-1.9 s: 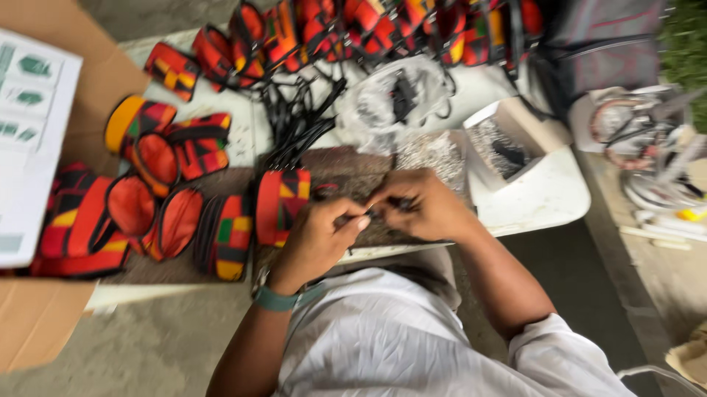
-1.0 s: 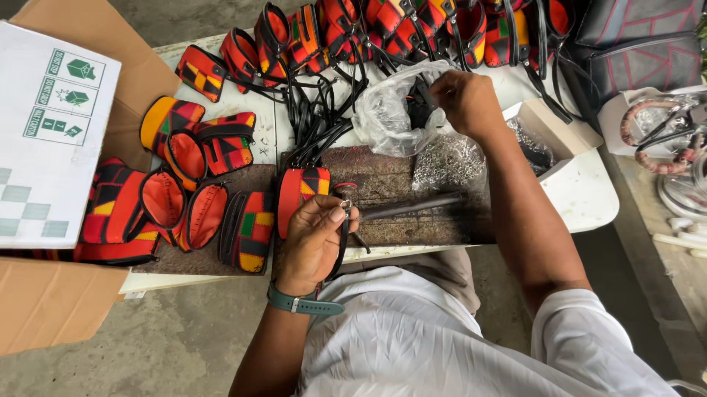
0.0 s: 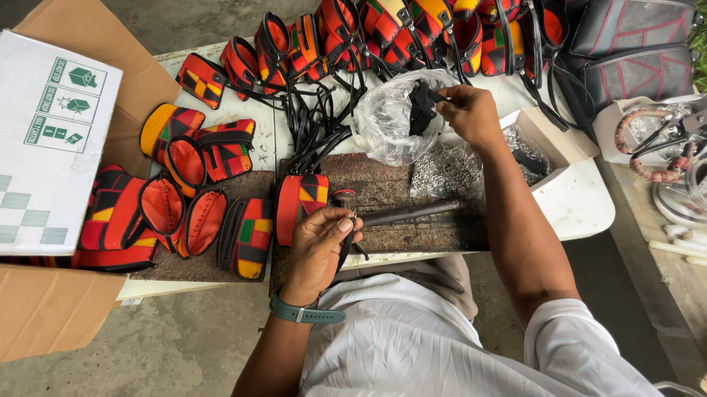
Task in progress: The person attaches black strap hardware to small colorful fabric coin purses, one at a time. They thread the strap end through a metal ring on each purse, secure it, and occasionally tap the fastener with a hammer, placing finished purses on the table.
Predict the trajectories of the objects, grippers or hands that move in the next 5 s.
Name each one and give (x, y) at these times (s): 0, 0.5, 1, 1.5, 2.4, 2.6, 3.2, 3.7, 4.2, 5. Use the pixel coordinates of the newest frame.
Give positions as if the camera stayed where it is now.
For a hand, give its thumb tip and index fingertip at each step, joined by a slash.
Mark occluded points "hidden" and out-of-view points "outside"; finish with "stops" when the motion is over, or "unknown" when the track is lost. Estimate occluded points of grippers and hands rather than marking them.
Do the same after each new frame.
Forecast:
black wrist strap with metal ring: (346, 245) (424, 118) (407, 156) (390, 196) (381, 227) hidden hidden hidden (398, 277) (397, 259)
small black leather tab: (437, 97) (443, 101) (423, 136) (403, 162) (410, 207) (403, 215) (398, 253) (391, 243) (399, 236) (408, 221)
left hand: (346, 223)/(347, 214) (423, 125)/(434, 89) (408, 150)/(413, 143) (389, 174)/(393, 165) (386, 213)/(389, 191) (391, 222)/(396, 203) (393, 268)/(390, 251) (381, 254)/(381, 236) (393, 243)/(393, 226) (397, 231)/(391, 211)
right hand: (436, 103)/(436, 92) (452, 109)/(447, 99) (437, 145)/(438, 126) (408, 159)/(409, 146) (411, 219)/(416, 205) (414, 227)/(411, 215) (404, 265)/(412, 260) (398, 252)/(404, 243) (404, 240)/(414, 238) (413, 231)/(424, 220)

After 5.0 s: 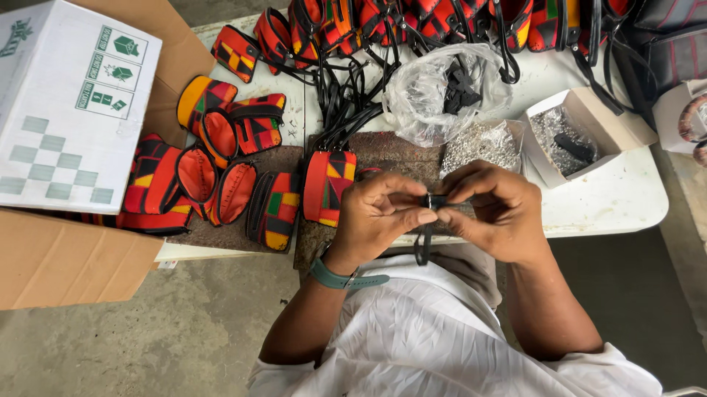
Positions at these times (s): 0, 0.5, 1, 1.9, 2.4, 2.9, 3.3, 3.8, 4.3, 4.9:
black wrist strap with metal ring: (423, 240) (432, 283) (401, 247) (412, 273) (418, 236) (408, 245) (387, 278) (389, 226) (398, 202) (489, 206)
small black leather tab: (437, 202) (429, 226) (424, 212) (411, 231) (419, 204) (414, 206) (429, 219) (424, 197) (437, 185) (435, 166)
red patchwork coin purse: (329, 186) (329, 186) (329, 186) (329, 186) (329, 186) (329, 186) (329, 186) (335, 173) (331, 189) (374, 163)
left hand: (425, 212)/(420, 192) (430, 237)/(428, 215) (410, 223)/(409, 200) (413, 240)/(409, 216) (420, 220)/(415, 193) (421, 220)/(421, 195) (441, 223)/(427, 192) (362, 183)/(354, 171) (329, 148)/(321, 154) (375, 181)/(380, 171)
right hand: (442, 213)/(454, 202) (439, 227)/(453, 222) (439, 225)/(450, 212) (428, 239)/(444, 236) (435, 211)/(451, 205) (436, 213)/(446, 202) (435, 235)/(428, 206) (429, 197)/(431, 192) (427, 193)/(432, 178) (442, 154)/(435, 151)

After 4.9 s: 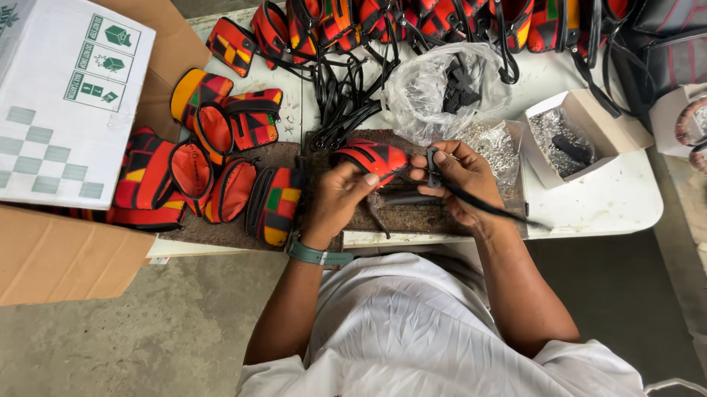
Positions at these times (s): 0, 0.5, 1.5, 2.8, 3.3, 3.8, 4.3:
black wrist strap with metal ring: (486, 206) (431, 224) (401, 253) (403, 236) (409, 224) (404, 216) (430, 219)
small black leather tab: (433, 165) (401, 178) (386, 195) (385, 168) (399, 159) (403, 172) (423, 181)
red patchwork coin purse: (372, 161) (370, 158) (383, 158) (390, 147) (403, 133) (406, 129) (396, 134)
left hand: (373, 179)/(378, 169) (381, 181)/(384, 172) (387, 183)/(391, 173) (377, 159)/(386, 145) (395, 147)/(404, 135) (406, 159)/(411, 148) (418, 172)/(420, 162)
right hand: (441, 153)/(433, 150) (410, 179)/(420, 171) (469, 175)/(469, 168) (554, 157)/(558, 151) (571, 143)/(582, 138) (449, 178)/(455, 176) (432, 176)/(462, 157)

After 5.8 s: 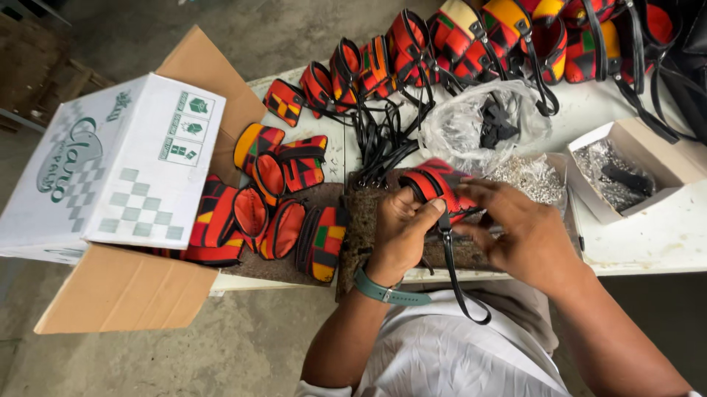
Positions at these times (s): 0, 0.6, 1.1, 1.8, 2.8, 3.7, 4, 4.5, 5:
black wrist strap with metal ring: (457, 281) (482, 128) (442, 151) (418, 176) (409, 168) (417, 171) (421, 177) (413, 183) (417, 191)
small black leather tab: (443, 219) (455, 192) (436, 203) (436, 204) (440, 186) (429, 189) (429, 200) (418, 205) (429, 209)
red patchwork coin purse: (440, 190) (453, 206) (433, 212) (435, 213) (448, 175) (447, 208) (446, 216) (438, 220) (448, 225)
left hand: (443, 199)/(447, 196) (449, 222)/(449, 199) (428, 217)/(432, 213) (434, 219)/(434, 210) (443, 196)/(434, 191) (432, 197)/(428, 202) (432, 210)/(429, 211) (421, 214)/(418, 213) (432, 220)/(427, 217)
right hand: (454, 231)/(462, 190) (465, 195)/(472, 194) (444, 216)/(451, 189) (446, 210)/(450, 207) (606, 177)/(614, 174) (617, 175)/(621, 171) (644, 177)/(645, 169) (630, 158)/(634, 154) (600, 175)/(591, 169)

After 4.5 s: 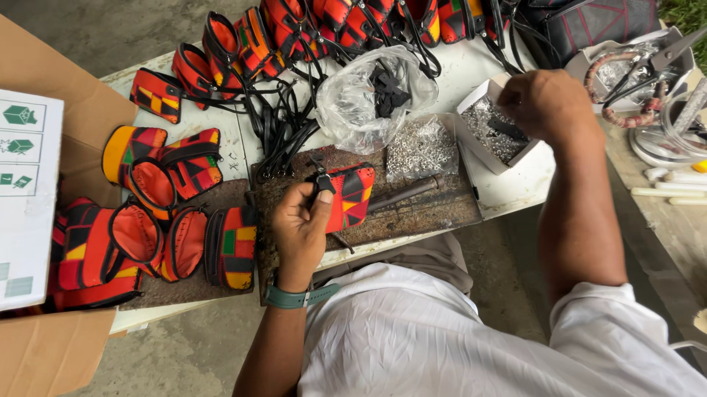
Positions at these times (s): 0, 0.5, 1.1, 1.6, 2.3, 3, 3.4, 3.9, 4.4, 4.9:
black wrist strap with metal ring: (314, 162) (320, 170) (347, 161) (347, 168) (327, 148) (308, 151) (314, 157) (325, 172) (379, 201) hidden
small black leather tab: (324, 184) (335, 187) (362, 178) (371, 184) (345, 168) (358, 175) (364, 180) (355, 186) (372, 229) (369, 231)
red patchwork coin purse: (346, 196) (357, 198) (379, 198) (381, 209) (365, 185) (356, 167) (351, 179) (363, 206) (385, 269) (358, 270)
left hand: (328, 194)/(325, 193) (340, 197)/(336, 195) (363, 188)/(362, 192) (374, 193)/(373, 194) (348, 180)/(351, 178) (355, 192)/(352, 185) (359, 202)/(356, 192) (352, 202)/(354, 197) (369, 233)/(375, 233) (272, 211)/(264, 216)
right hand: (501, 107)/(504, 103) (483, 127)/(475, 122) (440, 116)/(443, 117) (370, 158)/(377, 153) (384, 177)/(388, 173) (371, 191)/(399, 170) (376, 194)/(394, 157) (364, 201)/(373, 159) (415, 275)/(396, 236) (392, 281)/(398, 251)

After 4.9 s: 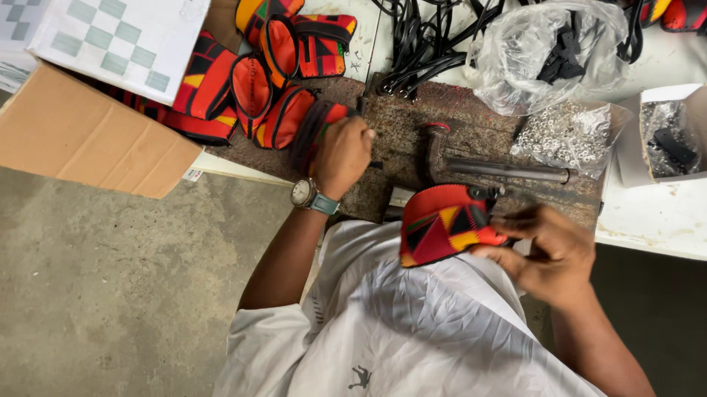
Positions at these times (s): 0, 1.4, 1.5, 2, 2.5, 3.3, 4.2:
small black leather tab: (481, 194) (384, 206) (384, 206) (388, 209) hidden hidden hidden
red patchwork coin purse: (447, 225) (377, 227) (376, 226) (379, 227) (379, 223) (378, 215) (383, 218)
metal hammer with red-edged head: (488, 169) (488, 169) (488, 169) (488, 169) (458, 160) outside (496, 156)
left hand: (377, 130)/(365, 132) (373, 202)/(369, 195) (372, 202)/(368, 194) (371, 211)/(375, 199) (372, 209)/(374, 198) (375, 196)/(375, 185) (381, 190)/(379, 183)
right hand: (477, 252)/(500, 227) (388, 246)/(393, 234) (388, 246)/(392, 233) (384, 245)/(394, 233) (460, 170)/(479, 159) outside (424, 216)/(422, 199)

